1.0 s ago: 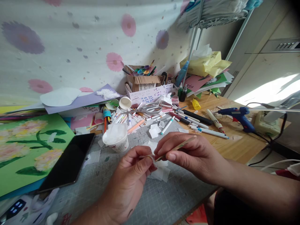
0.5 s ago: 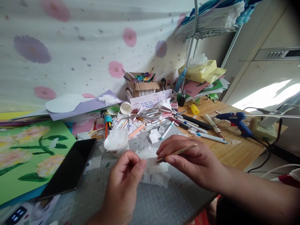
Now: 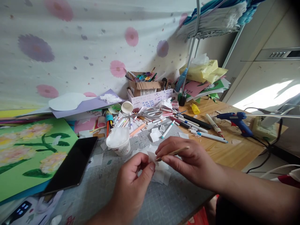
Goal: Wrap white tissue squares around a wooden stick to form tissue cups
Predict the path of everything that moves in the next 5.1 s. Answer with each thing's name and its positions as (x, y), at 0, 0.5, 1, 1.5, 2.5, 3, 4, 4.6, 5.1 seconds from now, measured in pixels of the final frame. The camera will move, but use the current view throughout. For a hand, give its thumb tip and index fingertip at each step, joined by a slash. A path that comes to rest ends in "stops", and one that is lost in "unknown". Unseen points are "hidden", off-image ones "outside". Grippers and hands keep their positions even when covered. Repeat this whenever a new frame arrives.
flat wooden stick: (173, 153) (183, 127) (171, 127) (170, 131) (168, 147) (166, 146) (167, 143) (169, 139) (171, 136)
white tissue square: (153, 158) (166, 140) (169, 152) stops
white tissue square: (156, 134) (156, 134) (156, 134) (153, 135) (153, 158) (152, 156) (154, 152) (151, 151) (152, 149)
left hand: (155, 162)/(154, 171) (149, 160)/(146, 170) (145, 156)/(144, 153) (151, 160)/(152, 168) (151, 158)/(153, 157) (155, 161)/(157, 156) (152, 155)/(151, 158) (149, 152)/(147, 155) (147, 151)/(145, 153)
right hand: (163, 159)/(157, 161) (173, 132)/(172, 138) (163, 132)/(161, 135) (154, 135)/(154, 137) (163, 149)/(159, 157) (160, 149)/(158, 156) (160, 145)/(158, 152) (163, 142)/(161, 151) (166, 140)/(164, 144)

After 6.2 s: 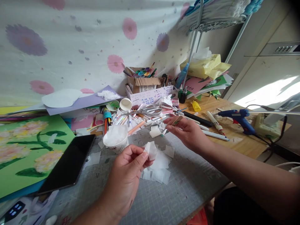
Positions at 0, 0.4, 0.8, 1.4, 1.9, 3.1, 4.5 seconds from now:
flat wooden stick: (173, 124) (168, 139) (179, 133) (174, 141) (173, 140) (176, 147) (176, 150)
white tissue square: (150, 151) (153, 152) (152, 151) (158, 157) (152, 160) (151, 162) (148, 158)
left hand: (148, 151)/(144, 155) (149, 151)/(149, 157) (149, 153)/(144, 158) (152, 160)/(153, 155) (151, 156)/(153, 157) (150, 156)/(151, 162) (156, 163)/(151, 159)
right hand: (167, 126)/(165, 128) (160, 145)/(162, 149) (171, 137)/(170, 139) (166, 147)/(167, 152) (166, 146)/(164, 151) (165, 155)/(161, 162) (166, 160)/(161, 165)

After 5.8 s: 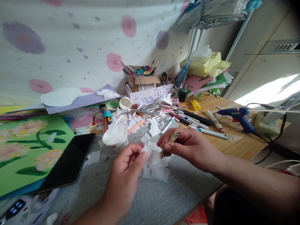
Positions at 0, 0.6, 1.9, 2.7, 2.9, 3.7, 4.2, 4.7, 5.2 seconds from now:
flat wooden stick: (171, 142) (174, 143) (176, 147) (178, 147) (178, 148) (179, 148) (178, 148) (172, 151) (184, 122)
white tissue square: (148, 152) (147, 165) (153, 168) (154, 168) (154, 169) (155, 170) (156, 160) (154, 160) (172, 138)
left hand: (146, 151)/(146, 155) (148, 157)/(145, 166) (154, 157)/(147, 159) (155, 157)/(147, 159) (156, 159)/(148, 161) (156, 159)/(148, 160) (156, 160)/(150, 159) (153, 157)/(154, 164) (149, 159)/(147, 166)
right hand: (162, 147)/(164, 151) (166, 149)/(167, 152) (165, 157)/(160, 158) (166, 157)/(161, 158) (166, 158)/(161, 159) (167, 159)/(162, 160) (164, 159)/(161, 160) (160, 160)/(156, 161) (175, 125)/(175, 130)

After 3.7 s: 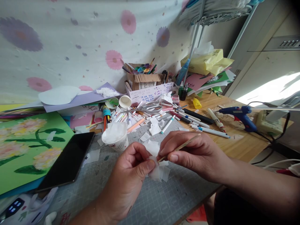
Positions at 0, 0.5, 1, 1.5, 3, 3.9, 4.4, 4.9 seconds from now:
flat wooden stick: (179, 148) (178, 148) (172, 150) (184, 121) (169, 112) (174, 143) (174, 146) (180, 147)
white tissue square: (155, 169) (155, 159) (154, 159) (172, 137) hidden hidden hidden hidden
white tissue square: hidden hidden hidden hidden hidden (151, 170) (150, 162) (150, 164)
left hand: (155, 159)/(147, 160) (156, 160)/(150, 159) (153, 156)/(153, 164) (149, 158)/(147, 166) (146, 152)/(146, 157) (158, 165)/(156, 164) (159, 164)/(159, 166) (159, 164)/(160, 169)
right hand: (167, 158)/(161, 160) (164, 158)/(160, 159) (160, 159)/(155, 161) (176, 124)/(175, 129) (161, 115)/(159, 118) (168, 151)/(161, 154) (164, 154)/(162, 160) (168, 159)/(165, 164)

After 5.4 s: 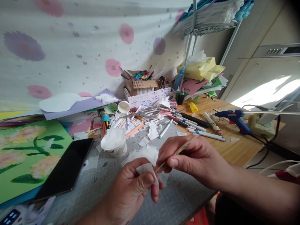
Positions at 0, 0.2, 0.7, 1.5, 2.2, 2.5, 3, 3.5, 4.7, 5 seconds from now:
flat wooden stick: (176, 153) (177, 156) (178, 157) (169, 153) (176, 139) (171, 148) (174, 150) (177, 152) (171, 155) (180, 132)
white tissue square: (148, 172) (148, 173) (149, 172) (152, 162) (142, 156) (144, 159) (150, 174) (153, 178) (153, 165) (154, 165)
left hand: (155, 172)/(156, 182) (156, 172)/(158, 178) (156, 172)/(157, 180) (157, 173)/(154, 163) (139, 153)/(133, 158) (144, 157)/(143, 156) (155, 168)/(157, 167) (158, 172)/(162, 175) (156, 170)/(157, 172) (149, 161)/(150, 170)
right hand: (167, 164)/(163, 169) (166, 166)/(164, 171) (165, 170)/(162, 172) (157, 162)/(153, 165) (167, 143)/(169, 148) (164, 157)/(163, 160) (163, 160)/(159, 161) (165, 163)/(161, 164) (160, 165)/(158, 170) (170, 137)/(170, 143)

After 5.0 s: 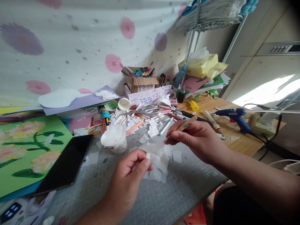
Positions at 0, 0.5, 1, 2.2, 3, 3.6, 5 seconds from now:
flat wooden stick: (181, 129) (170, 142) (178, 143) (177, 150) (178, 151) (178, 152) (172, 152)
white tissue square: (154, 161) (147, 168) (147, 163) (153, 171) (152, 171) (153, 172) (152, 161)
left hand: (149, 158)/(150, 166) (142, 165)/(141, 181) (150, 161)/(145, 160) (153, 161)/(153, 165) (154, 161)/(153, 166) (155, 163)/(153, 167) (152, 159)/(151, 165)
right hand: (171, 134)/(170, 140) (165, 151)/(165, 155) (168, 150)/(163, 153) (165, 161)/(160, 161) (166, 162)/(160, 162) (166, 163)/(161, 164) (161, 162)/(156, 162)

